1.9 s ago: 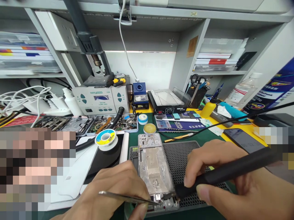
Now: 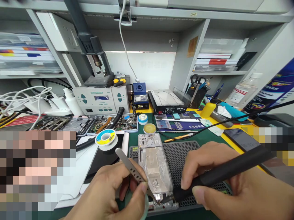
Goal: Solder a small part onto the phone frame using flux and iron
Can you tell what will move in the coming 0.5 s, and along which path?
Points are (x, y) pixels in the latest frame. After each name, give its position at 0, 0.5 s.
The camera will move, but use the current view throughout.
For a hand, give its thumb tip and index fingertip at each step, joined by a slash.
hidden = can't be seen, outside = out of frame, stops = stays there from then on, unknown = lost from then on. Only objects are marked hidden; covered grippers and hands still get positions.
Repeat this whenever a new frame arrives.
left hand: (147, 180)/(147, 189) (159, 179)/(147, 177)

